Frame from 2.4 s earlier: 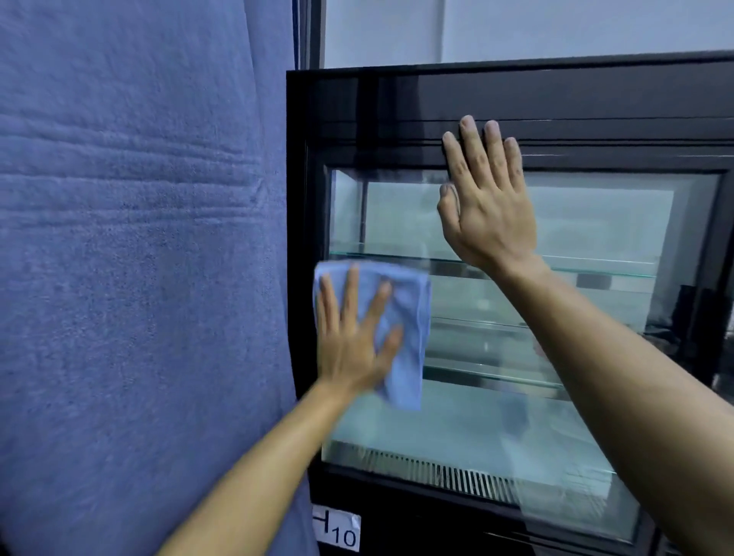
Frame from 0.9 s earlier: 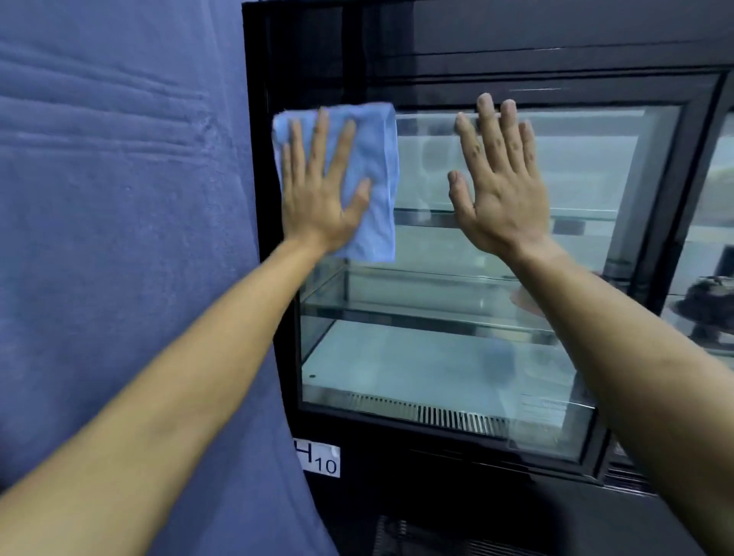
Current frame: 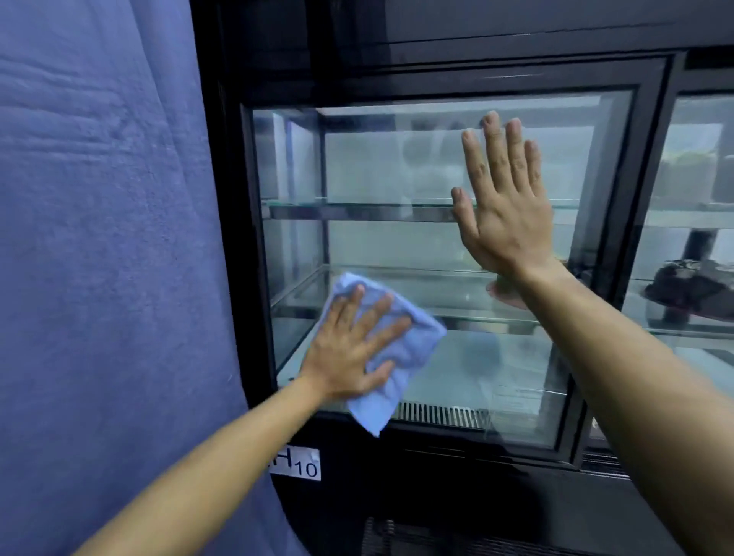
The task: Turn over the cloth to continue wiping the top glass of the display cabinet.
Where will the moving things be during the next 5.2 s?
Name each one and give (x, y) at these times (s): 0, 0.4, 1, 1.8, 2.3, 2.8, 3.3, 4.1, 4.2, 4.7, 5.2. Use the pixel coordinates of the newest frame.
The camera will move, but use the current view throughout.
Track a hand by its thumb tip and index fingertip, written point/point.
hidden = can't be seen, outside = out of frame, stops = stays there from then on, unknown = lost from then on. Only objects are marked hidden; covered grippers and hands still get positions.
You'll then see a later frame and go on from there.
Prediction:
light blue cloth: (376, 347) (320, 201) (296, 257) (394, 129) (416, 115) (371, 204) (473, 356) (542, 152) (548, 145) (528, 293) (508, 427)
left hand: (393, 353)/(403, 312) (334, 211)/(345, 161) (325, 251)/(299, 211) (434, 128)/(424, 68) (463, 110)/(453, 54) (398, 198)/(405, 156) (484, 367)/(525, 344) (579, 161)/(594, 109) (595, 144)/(608, 84) (543, 310)/(579, 273) (528, 443)/(561, 418)
right hand: (464, 184)/(480, 129) (464, 187)/(480, 131) (458, 190)/(478, 130) (505, 187)/(514, 123) (580, 183)/(598, 123) (589, 185)/(612, 129) (610, 198)/(639, 144) (637, 220)/(651, 175) stops

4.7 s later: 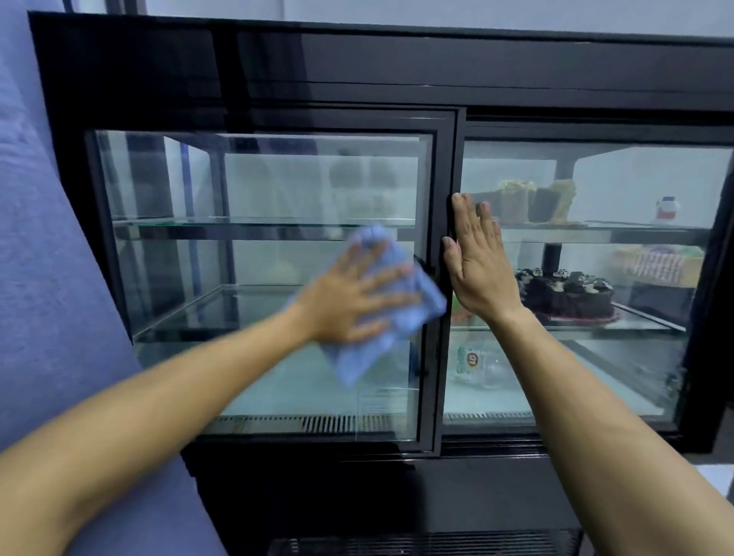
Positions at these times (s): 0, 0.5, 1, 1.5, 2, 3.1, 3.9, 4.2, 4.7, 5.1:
light blue cloth: (377, 302) (376, 426) (263, 307) (277, 416) (239, 416) (381, 420) (113, 93) (391, 113) (69, 85) (203, 115)
left hand: (391, 316)/(415, 281) (394, 438)/(419, 412) (290, 301)/(277, 262) (306, 408)/(301, 368) (271, 400)/(256, 363) (405, 425)/(421, 396) (149, 68)/(105, 29) (418, 121)/(427, 76) (95, 67)/(56, 22) (234, 116)/(232, 68)
right hand: (452, 238)/(460, 198) (452, 239)/(458, 197) (394, 189)/(407, 142) (391, 188)/(407, 141) (392, 187)/(411, 142) (400, 189)/(412, 143) (417, 189)/(444, 145) stops

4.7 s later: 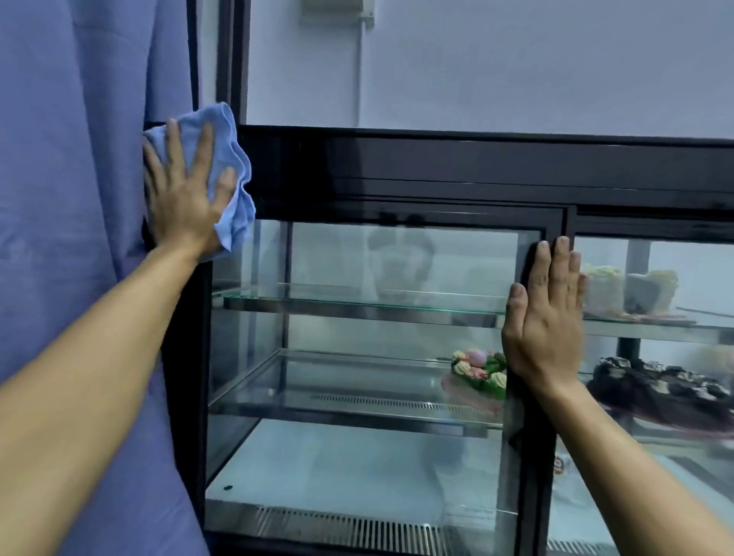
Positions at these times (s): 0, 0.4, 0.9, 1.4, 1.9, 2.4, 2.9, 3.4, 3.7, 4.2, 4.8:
light blue cloth: (201, 179) (313, 206) (195, 501) (194, 491) (281, 524) (466, 554) (510, 418) (576, 202) (563, 188) (633, 191) (716, 188)
left hand: (227, 165)/(200, 129) (343, 209)/(345, 166) (226, 499)/(212, 445) (230, 498)/(214, 436) (327, 530)/(322, 468) outside/(517, 529) (553, 409)/(527, 357) (632, 196)/(612, 143) (627, 176)/(602, 124) (706, 178)/(684, 129) outside
right hand: (524, 287)/(552, 245) (523, 286)/(551, 243) (515, 286)/(551, 250) (505, 288)/(546, 254) (508, 290)/(551, 262) (508, 305)/(540, 262) (601, 348)/(606, 304) (601, 354)/(610, 310) (639, 346)/(652, 301) (658, 349)/(674, 305) (733, 358)/outside

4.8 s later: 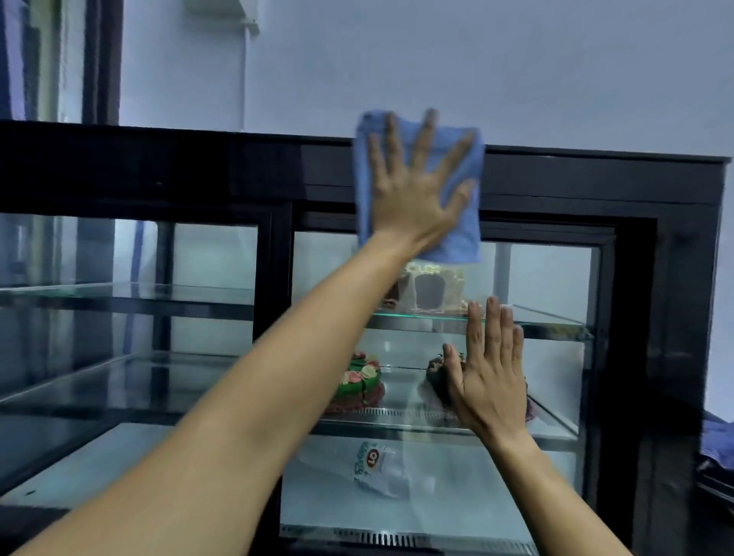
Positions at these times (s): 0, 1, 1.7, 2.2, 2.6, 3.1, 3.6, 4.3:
light blue cloth: (417, 188) (432, 190) (564, 198) (462, 247) (379, 284) (391, 275) (353, 266) (417, 273)
left hand: (470, 182)/(463, 135) (477, 183)/(484, 143) (614, 205)/(642, 168) (494, 256)/(510, 211) (420, 275)/(404, 231) (434, 266)/(419, 222) (387, 253)/(374, 215) (457, 260)/(445, 220)
right hand: (455, 347)/(483, 305) (498, 360)/(523, 323) (519, 378)/(547, 339) (526, 381)/(554, 339) (528, 382)/(554, 339) (529, 321)/(564, 282) (529, 321)/(565, 282) (545, 325)/(571, 288)

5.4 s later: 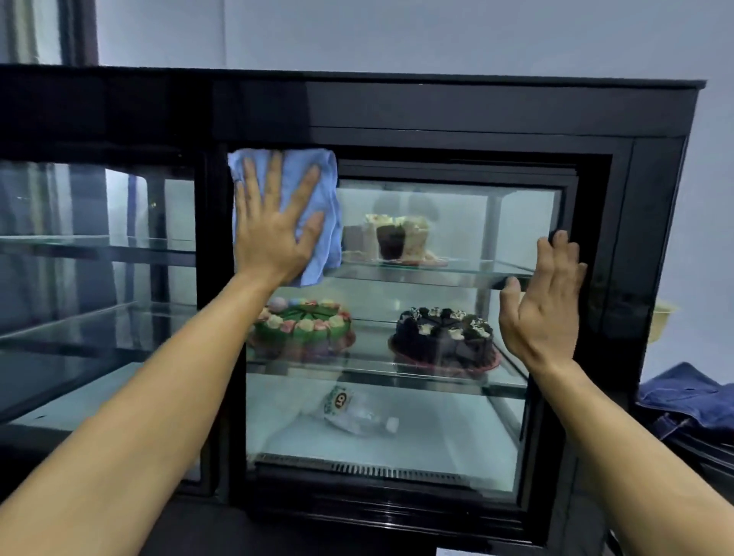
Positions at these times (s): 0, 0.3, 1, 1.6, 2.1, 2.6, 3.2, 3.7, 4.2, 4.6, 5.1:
light blue cloth: (286, 216) (288, 363) (287, 404) (361, 341) (336, 240) (378, 308) (401, 364) (459, 454) (502, 308) (486, 391) (492, 377)
left hand: (314, 208)/(304, 169) (317, 349)/(304, 312) (320, 397)/(316, 357) (393, 351)/(403, 316) (375, 244)/(381, 207) (406, 320)/(433, 292) (428, 386)/(462, 366) (480, 474)/(513, 456) (547, 315)/(555, 274) (511, 419)/(549, 406) (529, 395)/(551, 359)
right hand: (516, 280)/(548, 241) (487, 267)/(515, 218) (488, 265)/(517, 218) (489, 264)/(518, 219) (490, 264)/(518, 219) (491, 265)/(519, 220) (492, 263)/(516, 219) (575, 243)/(570, 196) (608, 235)/(633, 191) stops

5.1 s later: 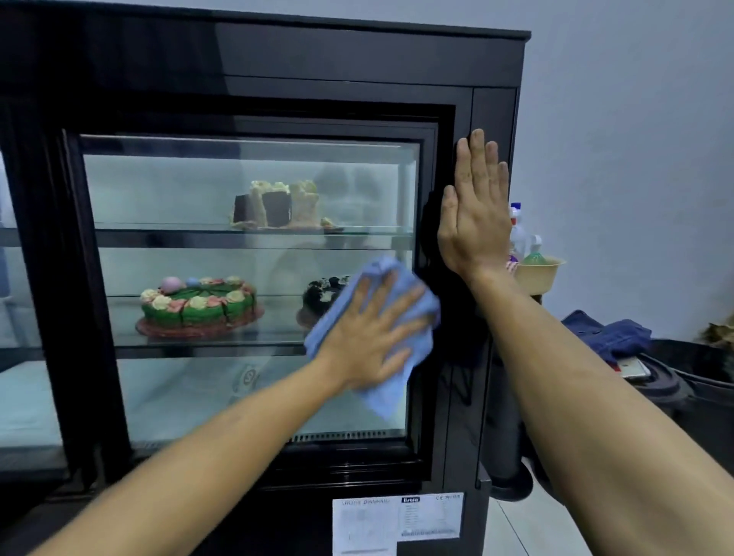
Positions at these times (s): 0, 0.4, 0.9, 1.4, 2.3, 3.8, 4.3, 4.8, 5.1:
light blue cloth: (374, 332) (370, 270) (366, 427) (338, 425) (236, 440) (204, 441) (361, 441) (186, 449) (332, 446)
left hand: (407, 346)/(425, 310) (400, 286)/(428, 257) (389, 445)/(421, 425) (371, 446)/(377, 403) (235, 400)/(198, 410) (212, 403)/(171, 409) (371, 465)/(406, 454) (208, 471)/(246, 456) (350, 469)/(383, 454)
right hand: (458, 187)/(473, 142) (458, 188)/(473, 142) (457, 187)/(474, 141) (352, 264)/(360, 221) (364, 268)/(378, 222) (347, 298)/(340, 253) stops

